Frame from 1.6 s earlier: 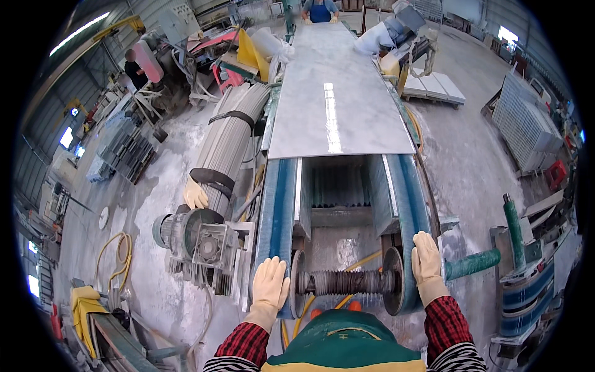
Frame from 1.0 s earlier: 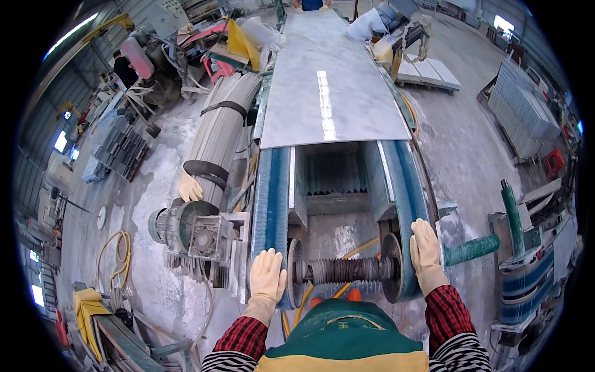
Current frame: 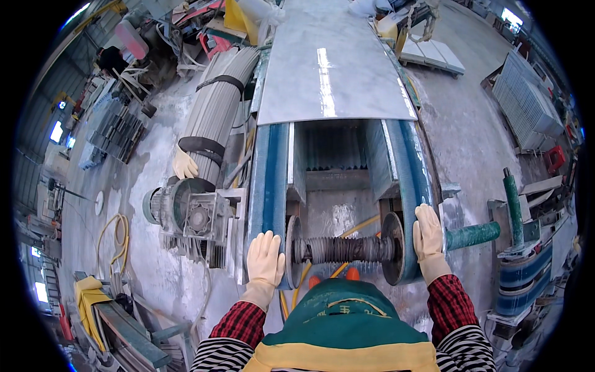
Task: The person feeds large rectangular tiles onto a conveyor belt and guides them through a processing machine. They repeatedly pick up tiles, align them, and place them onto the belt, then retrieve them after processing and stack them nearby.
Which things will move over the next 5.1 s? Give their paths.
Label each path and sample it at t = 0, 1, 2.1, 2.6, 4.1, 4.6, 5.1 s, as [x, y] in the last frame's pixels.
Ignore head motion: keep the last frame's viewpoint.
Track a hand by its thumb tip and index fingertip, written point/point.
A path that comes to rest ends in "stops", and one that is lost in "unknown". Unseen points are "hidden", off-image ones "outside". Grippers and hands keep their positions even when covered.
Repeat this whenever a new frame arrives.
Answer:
grey marble tile: [335, 93] [335, 93] [335, 93] [335, 93] [335, 93] [335, 93] [331, 106]
left hand: [283, 255]/[277, 237] [282, 259]/[275, 242] [280, 264]/[274, 245] [279, 262]/[273, 244] [270, 221]/[268, 202] [286, 231]/[279, 213] [290, 233]/[283, 215]

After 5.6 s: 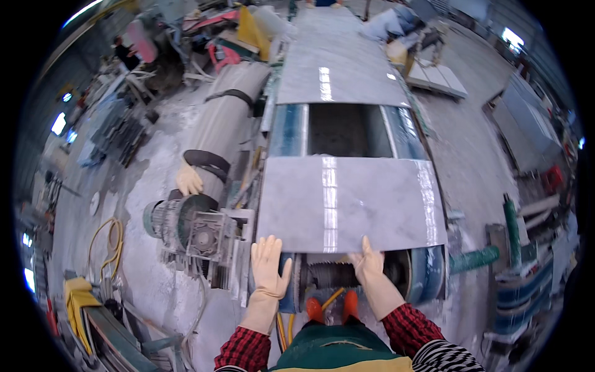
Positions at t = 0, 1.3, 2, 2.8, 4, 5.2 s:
grey marble tile: [349, 203] [506, 267] [515, 323] [515, 317] [549, 297] [558, 282]
left hand: [290, 261]/[280, 240] [443, 241]/[425, 247] [488, 294]/[477, 292] [495, 292]/[485, 291] [502, 312]/[511, 311] [527, 288]/[532, 290]
right hand: [365, 237]/[362, 233] [466, 296]/[453, 292] [496, 343]/[506, 330] [460, 361]/[449, 364] [500, 329]/[507, 328] [524, 305]/[531, 303]

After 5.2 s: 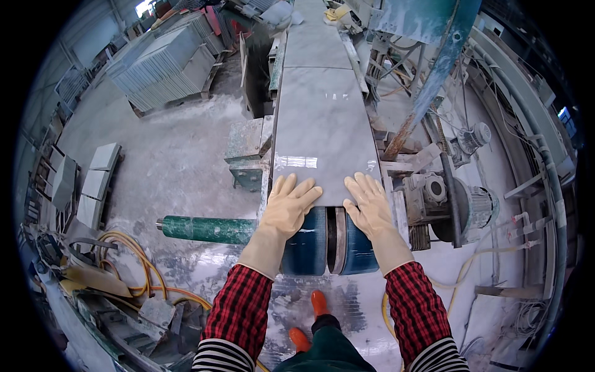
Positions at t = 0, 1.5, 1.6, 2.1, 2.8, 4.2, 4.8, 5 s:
grey marble tile: [323, 132] [299, 130] stops
left hand: [310, 204]/[319, 189] outside outside outside outside stops
right hand: [347, 202]/[350, 181] [328, 324]/[324, 314] [328, 339]/[324, 330] [367, 351]/[368, 344] outside outside stops

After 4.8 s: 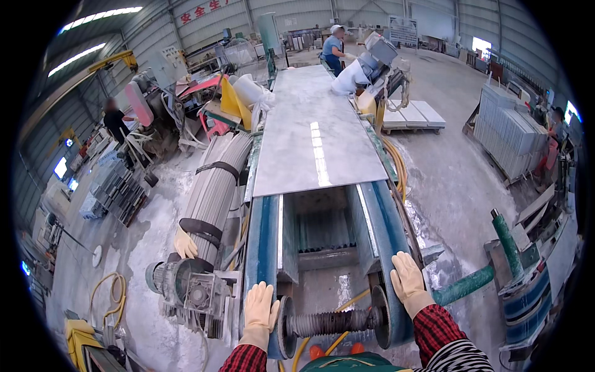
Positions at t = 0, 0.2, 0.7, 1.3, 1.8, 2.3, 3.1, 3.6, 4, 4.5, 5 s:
left hand: [277, 303]/[270, 287] [278, 303]/[270, 286] [278, 305]/[270, 289] [278, 307]/[270, 291] [278, 308]/[270, 292] [278, 310]/[270, 295] [278, 313]/[270, 298] [278, 315]/[270, 300] [278, 316]/[270, 301] stops
right hand: [394, 272]/[395, 261] [395, 272]/[396, 262] [394, 275]/[396, 262] [396, 276]/[396, 265] [395, 278]/[396, 265] [397, 280]/[398, 268] [398, 282]/[399, 271] [398, 284]/[399, 274] [398, 285]/[399, 275] stops

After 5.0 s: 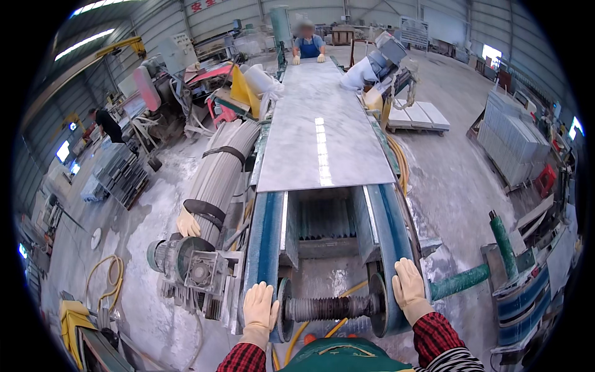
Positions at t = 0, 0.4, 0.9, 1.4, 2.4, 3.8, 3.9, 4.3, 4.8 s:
left hand: [277, 303]/[270, 287] [275, 285]/[269, 269] [277, 289]/[272, 272] [278, 289]/[273, 274] [278, 290]/[275, 277] [274, 299]/[272, 284] stops
right hand: [396, 277]/[397, 266] [391, 258]/[392, 249] [391, 263]/[394, 249] [392, 264]/[395, 251] [399, 267]/[399, 252] [396, 267]/[395, 261] stops

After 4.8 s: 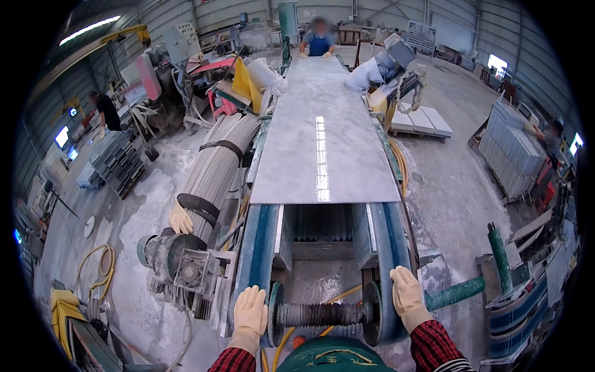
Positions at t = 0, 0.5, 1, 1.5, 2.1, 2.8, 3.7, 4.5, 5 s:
grey marble tile: [324, 171] [324, 171] [324, 171] [324, 171] [322, 186] [322, 242] [349, 306] [498, 323] [497, 340]
left hand: [265, 306]/[263, 292] [263, 296]/[259, 281] [262, 292]/[263, 279] [266, 292]/[264, 276] [267, 303]/[262, 286] [263, 300]/[255, 282] [285, 275]/[267, 263] [474, 297]/[459, 296] [477, 312]/[461, 310]
right hand: [396, 279]/[394, 274] [392, 278]/[392, 272] [386, 279]/[387, 273] [394, 281]/[393, 274] [336, 202]/[334, 202] [341, 271]/[339, 267] [321, 340]/[314, 336] [494, 337]/[488, 337] [492, 359]/[487, 360]

